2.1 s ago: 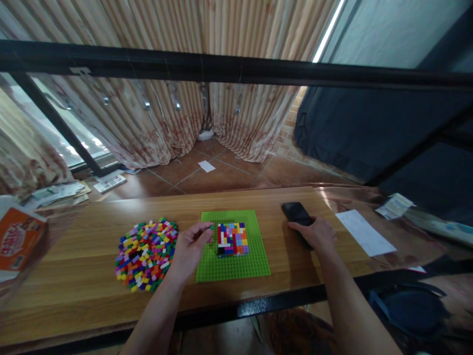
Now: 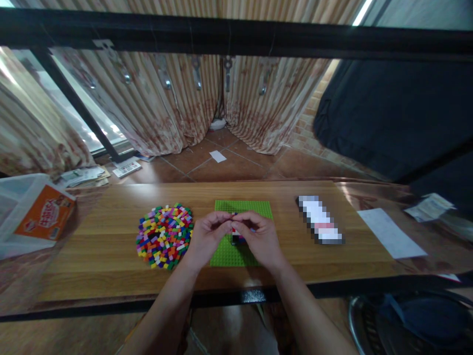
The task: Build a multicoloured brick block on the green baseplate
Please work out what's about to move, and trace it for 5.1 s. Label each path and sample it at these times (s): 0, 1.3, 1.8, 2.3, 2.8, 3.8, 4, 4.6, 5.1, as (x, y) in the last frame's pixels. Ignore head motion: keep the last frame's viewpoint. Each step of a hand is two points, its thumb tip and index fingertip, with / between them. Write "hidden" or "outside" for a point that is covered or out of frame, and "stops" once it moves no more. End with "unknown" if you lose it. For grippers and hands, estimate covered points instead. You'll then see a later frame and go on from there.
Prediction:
small dark green brick: (234, 216) (251, 212) (253, 209) (234, 215) (236, 214) hidden hidden hidden hidden
small blue brick: hidden hidden hidden hidden hidden hidden hidden (225, 219) (242, 209)
left hand: (237, 224)/(235, 221) (226, 219)/(224, 218) (220, 221)/(223, 219) (226, 229)/(235, 218) (229, 230)/(236, 217) (229, 230)/(236, 218) (225, 227)/(228, 215) (226, 227)/(227, 209) (224, 229)/(225, 211)
right hand: (232, 224)/(232, 223) (252, 213)/(249, 210) (254, 212)/(251, 210) (236, 215)/(234, 212) (238, 214)/(236, 212) (235, 214)/(233, 214) (238, 214)/(235, 209) (229, 222)/(224, 220) (243, 212)/(241, 211)

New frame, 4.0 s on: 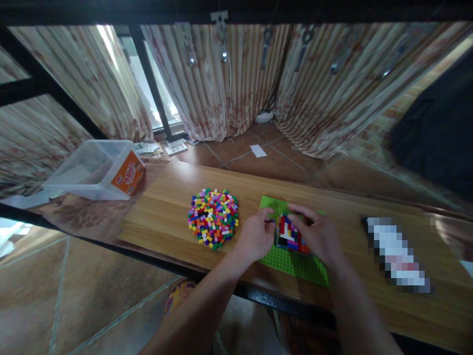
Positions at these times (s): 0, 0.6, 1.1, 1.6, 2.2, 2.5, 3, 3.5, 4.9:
small blue brick: hidden (276, 216) (298, 211) (287, 214) (286, 215) (285, 215) hidden hidden hidden
left hand: (273, 225)/(276, 213) (275, 225)/(279, 207) (271, 226)/(274, 208) (284, 226)/(284, 215) (285, 229)/(285, 215) (285, 230)/(284, 215) (278, 225)/(281, 213) (226, 201)/(233, 193) (283, 223)/(285, 207)
right hand: (290, 215)/(286, 208) (284, 221)/(276, 217) (300, 214)/(295, 212) (291, 214)/(287, 212) (288, 215)/(285, 215) (288, 215)/(284, 215) (294, 214)/(291, 209) (307, 215)/(302, 215) (289, 220)/(285, 216)

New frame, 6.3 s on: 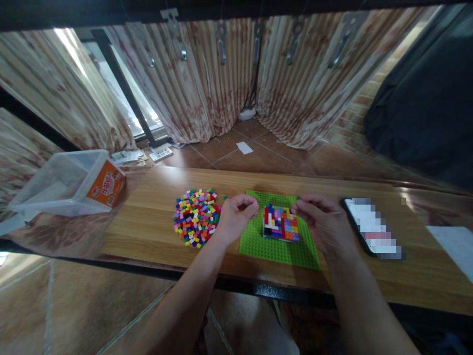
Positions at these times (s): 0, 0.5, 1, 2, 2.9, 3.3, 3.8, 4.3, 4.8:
small green brick: (298, 200) (290, 203) (277, 205) (274, 207) hidden hidden hidden hidden hidden
small pink brick: hidden hidden hidden hidden (268, 210) (267, 212) (292, 203) (284, 206) (279, 208)
left hand: (261, 205)/(257, 208) (262, 208)/(260, 211) (262, 211)/(262, 212) (261, 213)/(262, 214) (271, 211)/(269, 211) (270, 213)/(269, 214) (266, 209)/(264, 210) (266, 212)/(266, 213) (264, 214)/(266, 214)
right hand: (298, 203)/(304, 199) (291, 204)/(291, 198) (280, 205)/(274, 200) (278, 207)/(273, 204) (275, 210)/(266, 207) (268, 215)/(263, 213) (290, 203)/(287, 199) (287, 206)/(279, 205) (283, 207)/(276, 203)

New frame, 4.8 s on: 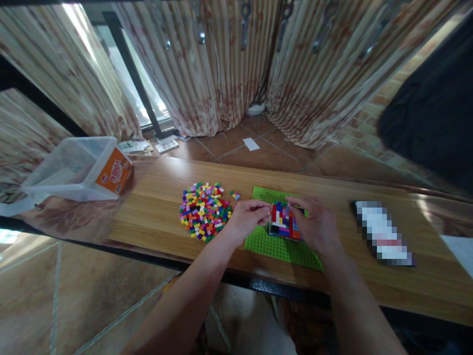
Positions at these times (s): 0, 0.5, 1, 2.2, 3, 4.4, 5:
small red brick: hidden hidden hidden (276, 209) (302, 204) (293, 206) hidden
left hand: (272, 211)/(274, 211) (273, 212)/(276, 211) (274, 216)/(279, 213) (282, 214)/(277, 205) (275, 211)/(274, 209) (268, 212)/(270, 209) (276, 207)/(271, 208)
right hand: (291, 205)/(284, 200) (290, 204)/(283, 199) (287, 205)/(282, 198) (280, 213)/(275, 215) (304, 204)/(301, 205) (293, 204)/(292, 202) (271, 211)/(269, 211)

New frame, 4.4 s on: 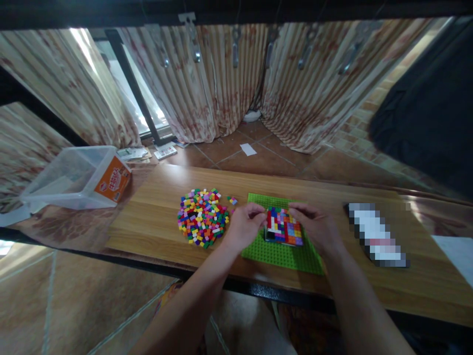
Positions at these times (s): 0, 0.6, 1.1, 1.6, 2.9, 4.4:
small magenta brick: hidden (267, 217) (282, 207) (270, 212) (270, 213) hidden
left hand: (265, 216)/(266, 213) (271, 211)/(267, 213) (261, 215)/(266, 209) (265, 223)/(272, 211) (267, 229)/(272, 214) (259, 207)/(258, 207)
right hand: (288, 209)/(288, 206) (267, 216)/(265, 216) (283, 210)/(281, 209) (272, 212)/(272, 211) (271, 207)/(275, 211) (283, 204)/(279, 205)

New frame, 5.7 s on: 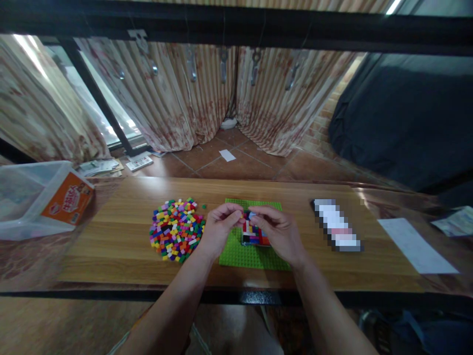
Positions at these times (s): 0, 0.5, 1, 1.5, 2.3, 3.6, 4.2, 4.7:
left hand: (245, 213)/(242, 212) (243, 220)/(245, 217) (243, 222)/(247, 214) (243, 224)/(247, 215) (243, 225)/(248, 217) (246, 221)/(246, 210) (247, 220)/(244, 210) (244, 227)/(248, 218)
right hand: (251, 218)/(248, 213) (259, 215)/(255, 213) (253, 218)/(252, 216) (253, 217)/(252, 217) (247, 216)/(250, 212) (244, 219)/(239, 219) (251, 218)/(246, 219) (256, 216)/(255, 217)

